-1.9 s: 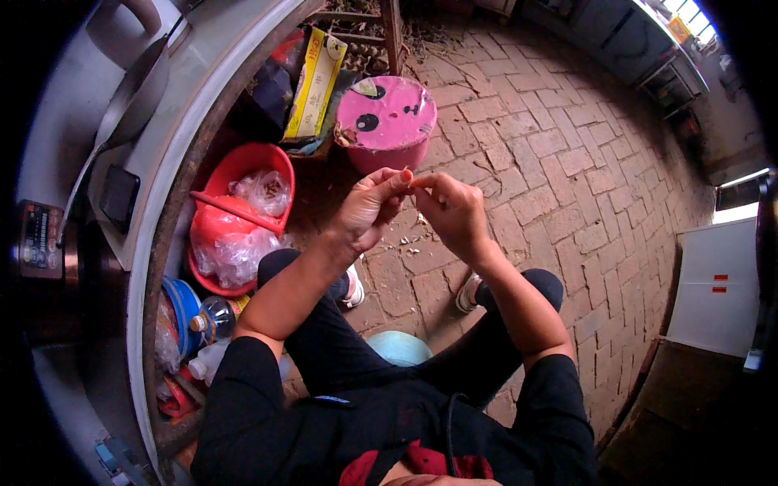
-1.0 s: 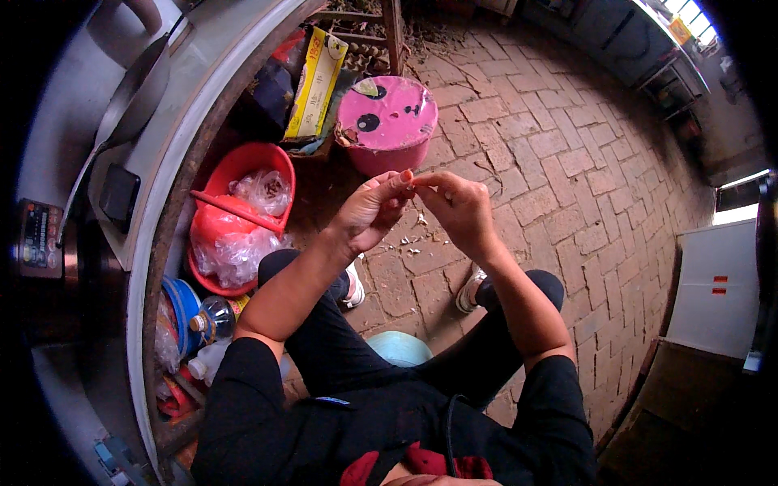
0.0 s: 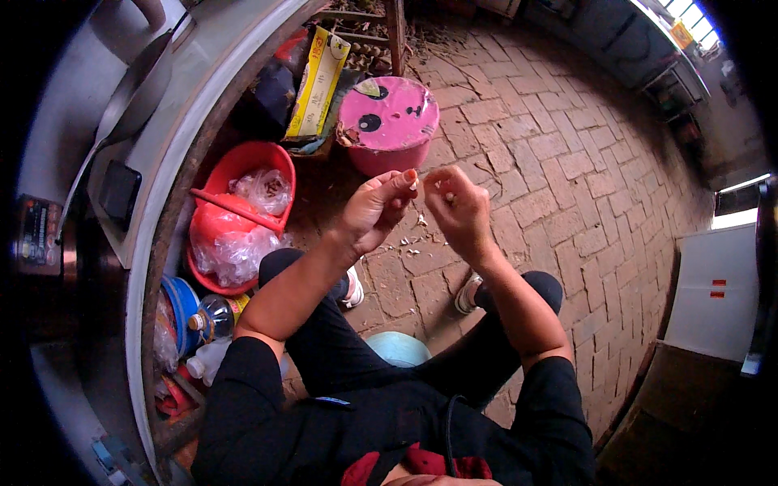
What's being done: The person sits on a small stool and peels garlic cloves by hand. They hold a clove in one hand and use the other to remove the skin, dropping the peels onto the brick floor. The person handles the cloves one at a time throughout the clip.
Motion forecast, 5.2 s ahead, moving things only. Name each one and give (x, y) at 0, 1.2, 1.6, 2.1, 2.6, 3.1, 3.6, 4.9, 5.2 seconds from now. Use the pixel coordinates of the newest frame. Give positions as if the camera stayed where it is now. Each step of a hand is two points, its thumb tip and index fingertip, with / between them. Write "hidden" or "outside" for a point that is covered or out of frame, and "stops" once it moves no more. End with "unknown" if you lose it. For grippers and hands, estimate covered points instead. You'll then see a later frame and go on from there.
white garlic clove: (413, 181) (423, 171) hidden hidden hidden hidden (453, 206) (434, 161) (422, 181)
left hand: (405, 176)/(411, 183) (412, 180)/(417, 175) (408, 178)/(408, 190) (420, 187)/(417, 192) (450, 205)/(443, 204) (447, 207)/(444, 205) (450, 206)/(451, 204) (427, 165)/(438, 159) (412, 182)/(421, 176)
right hand: (425, 187)/(428, 178) (424, 183)/(424, 186) (429, 184)/(428, 185) (582, 158)/(567, 146) (583, 189)/(573, 198) (575, 188)/(565, 199) (574, 186)/(565, 197) (457, 181)/(460, 178) (432, 196)/(434, 188)

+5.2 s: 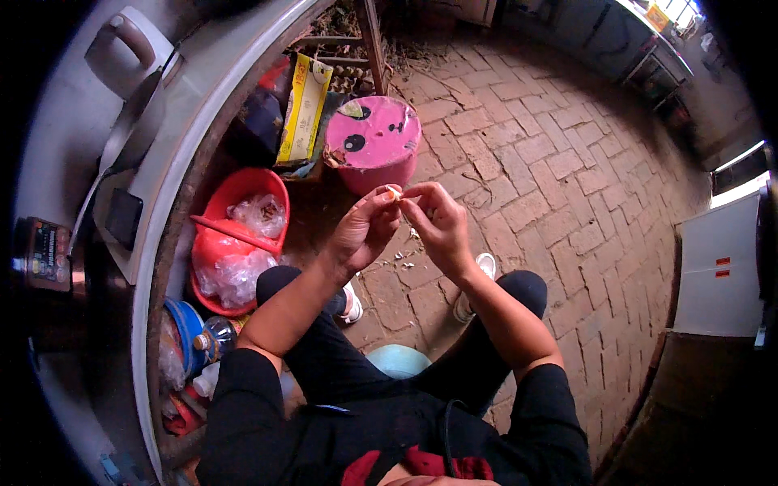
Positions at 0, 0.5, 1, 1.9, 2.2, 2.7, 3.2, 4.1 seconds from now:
left hand: (386, 194)/(395, 188) (391, 197)/(396, 192) (396, 199)/(397, 194) (385, 199)/(391, 196) (385, 199)/(389, 196) (386, 196)/(389, 195) (389, 202)/(397, 205) (393, 204)/(393, 196)
right hand: (405, 205)/(408, 197) (411, 206)/(413, 201) (406, 211)/(415, 206) (404, 212)/(407, 206) (402, 213)/(406, 207) (400, 209)/(404, 206) (424, 197)/(430, 195) (405, 203)/(407, 199)

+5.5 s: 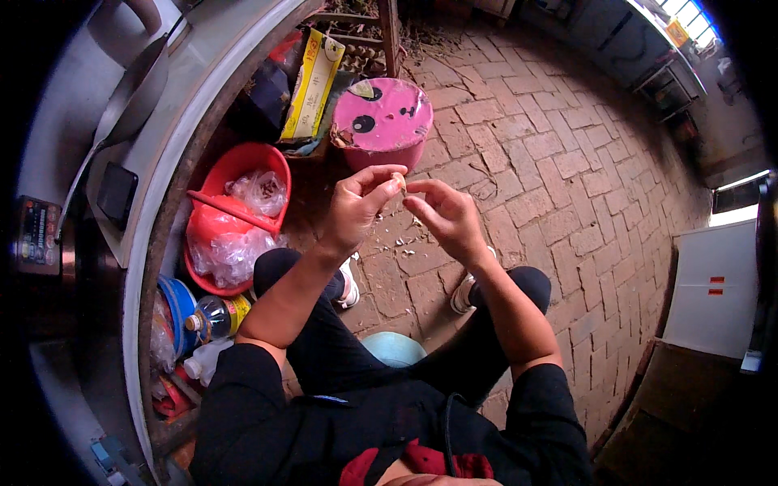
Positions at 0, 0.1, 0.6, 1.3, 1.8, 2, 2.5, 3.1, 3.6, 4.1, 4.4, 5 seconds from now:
white garlic clove: (400, 181) (402, 185) (406, 193) (397, 188) (403, 188) (407, 189) (407, 194) (407, 201) (409, 202) (403, 198) (405, 201) (401, 194)
left hand: (396, 183)/(404, 171) (399, 188)/(405, 176) (400, 197)/(409, 189) (394, 189)/(402, 180) (402, 192)/(403, 182) (403, 191)/(406, 183) (401, 200)/(404, 191) (405, 203)/(406, 199) (407, 203)/(409, 196) (399, 201)/(400, 194) (402, 206)/(402, 198) (400, 195)/(404, 185)
right hand: (411, 198)/(411, 193) (407, 199)/(408, 195) (416, 204)/(418, 201) (453, 175)/(449, 176) (413, 196)/(413, 194) (415, 195)/(415, 195) (415, 199)/(418, 192) (411, 207)/(419, 202) (415, 203)/(422, 200) (414, 198)/(412, 199) (414, 201)/(412, 203) (429, 195)/(427, 197)

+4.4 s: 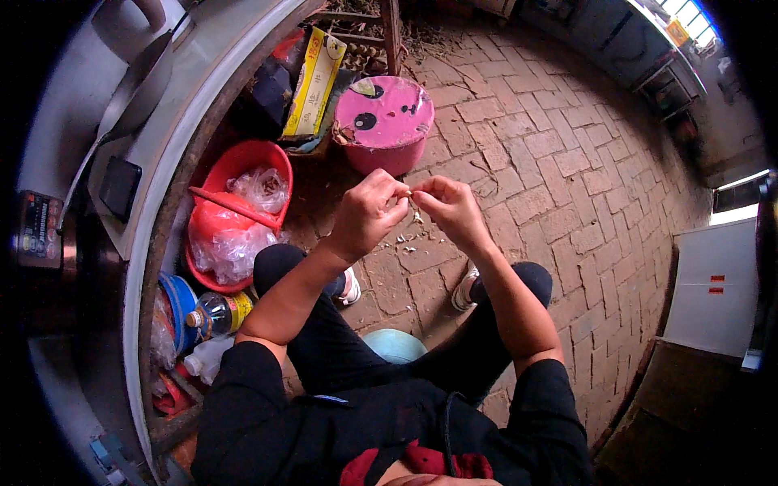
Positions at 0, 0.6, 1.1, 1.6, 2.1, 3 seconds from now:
left hand: (405, 199)/(405, 192) (403, 188)/(407, 179) (402, 194)/(404, 187) (405, 199)/(406, 194) (406, 194)/(410, 186) (398, 183)/(402, 173)
right hand: (417, 195)/(414, 197) (431, 188)/(429, 191) (414, 192)/(415, 185) (412, 201)/(418, 197) (420, 192)/(426, 194) (411, 193)/(419, 186)

